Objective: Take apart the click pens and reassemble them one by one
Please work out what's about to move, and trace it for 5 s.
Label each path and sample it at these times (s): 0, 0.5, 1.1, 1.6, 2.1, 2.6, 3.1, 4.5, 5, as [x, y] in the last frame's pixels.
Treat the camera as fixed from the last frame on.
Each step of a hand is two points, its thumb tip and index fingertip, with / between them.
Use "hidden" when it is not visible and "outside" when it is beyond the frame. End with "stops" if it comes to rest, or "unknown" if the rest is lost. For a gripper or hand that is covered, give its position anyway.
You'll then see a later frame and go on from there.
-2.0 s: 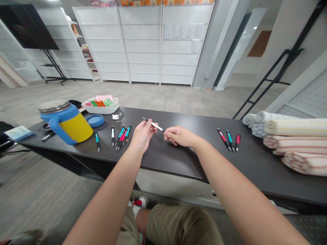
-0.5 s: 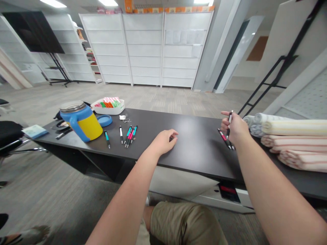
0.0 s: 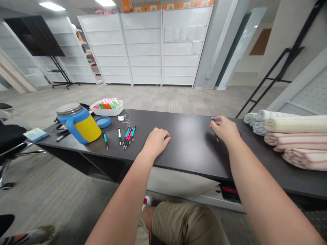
white click pen with black grip: [215, 129] [214, 137] hidden hidden [213, 131] stops
teal click pen barrel: [133, 134] [134, 129] [144, 131] [158, 128] [174, 126] [177, 130] [176, 131] [172, 129] [166, 128]
black rubber pen grip sleeve: hidden hidden hidden [160, 136] [181, 126] [184, 129] [183, 132] [178, 131] [172, 133]
left hand: [171, 138]/[170, 140] [136, 132]/[133, 131] [145, 132]/[144, 133] [157, 123]/[156, 124] [172, 125]/[167, 125] [174, 132]/[174, 133] [173, 131]/[172, 135] [171, 127]/[168, 130] [164, 119]/[165, 123]
right hand: [211, 123]/[213, 120] [214, 130]/[214, 128] [214, 126]/[216, 128] [192, 123]/[193, 131] [184, 125]/[186, 136] [187, 124]/[192, 135] [186, 133]/[184, 135] [190, 131]/[189, 130] [187, 133]/[185, 133]

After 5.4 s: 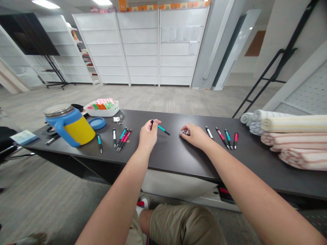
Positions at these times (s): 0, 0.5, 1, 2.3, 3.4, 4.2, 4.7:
teal click pen barrel: [164, 129] [167, 128] [174, 133] [174, 133] [173, 135] [170, 136] [170, 137]
black rubber pen grip sleeve: [171, 133] [174, 131] [179, 129] [181, 131] [178, 134] [178, 135] hidden
right hand: [181, 134]/[182, 132] [177, 134]/[175, 135] [182, 128]/[182, 130] [182, 133]/[180, 132] [180, 133]/[182, 139] [178, 137]/[178, 140] [177, 137]/[182, 147]

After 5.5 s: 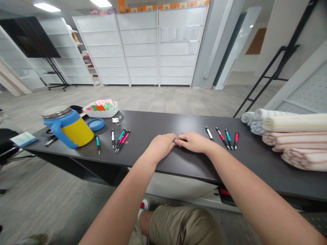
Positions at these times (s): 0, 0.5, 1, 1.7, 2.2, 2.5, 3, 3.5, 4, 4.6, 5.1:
teal click pen barrel: [174, 140] [174, 139] [175, 139] [170, 138] [162, 131] [163, 131] [164, 131] [164, 133] [169, 133] [172, 135] [172, 135]
black rubber pen grip sleeve: hidden hidden hidden hidden [178, 135] [176, 140] [172, 143] [171, 141] [171, 138] stops
black plastic pen front tube: hidden hidden hidden [176, 135] [167, 125] [167, 125] [168, 125] [169, 127] [175, 129] [176, 133] [176, 134]
left hand: [176, 142]/[175, 143] [178, 141]/[173, 141] [178, 140]/[170, 142] [180, 137]/[166, 143] [167, 129]/[162, 137] [166, 129]/[162, 135] [166, 130]/[162, 135] [168, 130]/[166, 137] [173, 134]/[169, 137] [176, 137]/[172, 137] [175, 138]/[172, 138]
right hand: [175, 142]/[179, 147] [177, 139]/[179, 146] [177, 136]/[179, 144] [181, 129]/[187, 139] [179, 135]/[178, 134] [175, 143]/[174, 137] [176, 147]/[173, 143] [172, 146]/[171, 140] [179, 128]/[178, 134] [177, 131]/[182, 138] [178, 133]/[178, 136]

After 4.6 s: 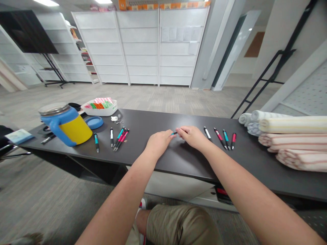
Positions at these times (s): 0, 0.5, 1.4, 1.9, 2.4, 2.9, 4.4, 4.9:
teal click pen barrel: [171, 134] [171, 135] [173, 136] [173, 136] [172, 135] [169, 132] [166, 131] [164, 132]
black plastic pen front tube: [175, 133] [175, 133] [176, 135] [177, 136] [177, 133] [184, 125] [180, 139] [180, 140]
left hand: [175, 137]/[171, 136] [174, 137]/[171, 137] [175, 138]/[172, 139] [175, 139]/[171, 139] [174, 136]/[174, 134] [170, 133]/[170, 134] stops
right hand: [176, 130]/[180, 138] [177, 133]/[177, 136] [177, 136]/[176, 136] [178, 134]/[180, 140] [178, 132]/[179, 135] [186, 124]/[185, 126] [182, 136]/[179, 137] [182, 132]/[182, 133]

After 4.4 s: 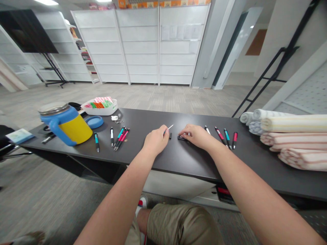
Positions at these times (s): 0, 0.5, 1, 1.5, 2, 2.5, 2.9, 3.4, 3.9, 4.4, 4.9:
teal click pen barrel: [166, 131] [164, 131] [167, 135] [167, 136] [169, 135] [169, 135] [168, 135] [158, 134] [158, 133] [166, 137] [160, 131]
black plastic pen front tube: [181, 138] [181, 139] [181, 139] [181, 139] [181, 139] [181, 139] [181, 139] [179, 138] [172, 136] stops
thin white ink refill: [170, 127] [170, 126] [173, 131] [174, 132] [175, 131] [176, 132] [175, 132] [163, 131] [163, 131] [170, 136] [179, 124]
left hand: [167, 132]/[167, 133] [169, 131]/[167, 132] [178, 140]/[176, 133] [177, 139]/[177, 134] [176, 139]/[176, 134] [176, 139]/[175, 136] [176, 139]/[174, 135] [163, 139]/[161, 136] [163, 140]/[161, 136] [172, 140]/[166, 140] [160, 130]/[163, 134]
right hand: [182, 135]/[179, 136] [183, 131]/[182, 132] [178, 134]/[178, 136] [178, 135]/[177, 136] [178, 136]/[181, 130] [177, 136]/[182, 132] [177, 135]/[181, 133] [180, 141]/[180, 140] [174, 137]/[176, 138] [172, 134]/[173, 138] [187, 122]/[189, 127]

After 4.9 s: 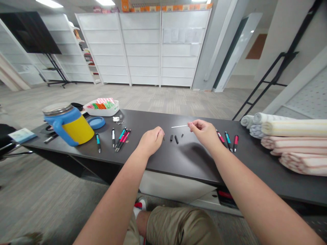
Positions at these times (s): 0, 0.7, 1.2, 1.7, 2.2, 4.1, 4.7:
teal click pen barrel: [162, 133] [154, 126] [154, 125] [154, 128] [154, 129] [148, 130] [149, 136]
thin white ink refill: [180, 126] [160, 140] stops
left hand: [162, 132]/[164, 136] [155, 126]/[157, 126] [154, 128]/[156, 125] [156, 129]/[154, 127] [161, 132]/[160, 132] [142, 122]/[144, 128] [144, 127]/[144, 130]
right hand: [188, 124]/[190, 129] [165, 149]/[163, 150] [162, 152]/[162, 149] [172, 137]/[174, 141] [174, 134]/[179, 141] [186, 123]/[188, 131] [185, 131]/[184, 131]

